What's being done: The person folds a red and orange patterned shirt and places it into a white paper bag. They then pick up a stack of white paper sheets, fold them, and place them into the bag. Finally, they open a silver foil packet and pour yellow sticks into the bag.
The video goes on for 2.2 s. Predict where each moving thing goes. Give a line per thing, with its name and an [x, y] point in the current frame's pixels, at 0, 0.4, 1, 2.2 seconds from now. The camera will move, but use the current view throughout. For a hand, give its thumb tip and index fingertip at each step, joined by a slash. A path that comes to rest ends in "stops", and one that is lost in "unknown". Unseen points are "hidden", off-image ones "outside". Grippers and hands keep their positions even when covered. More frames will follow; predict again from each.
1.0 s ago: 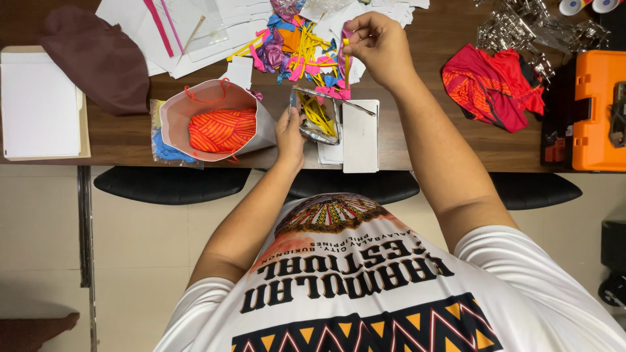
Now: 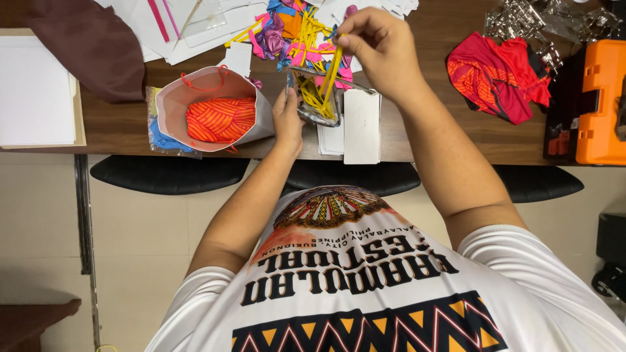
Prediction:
silver foil packet: [316, 98] [314, 97] [308, 100] [311, 109]
thin yellow stick: [332, 71] [317, 102] [315, 106] hidden
left hand: [291, 90]/[297, 82] [288, 87]/[296, 78] [285, 88]/[293, 81] [291, 106]/[292, 96]
right hand: [341, 37]/[342, 32] [316, 78]/[316, 74] [301, 83]/[300, 77] [313, 37]/[319, 34]

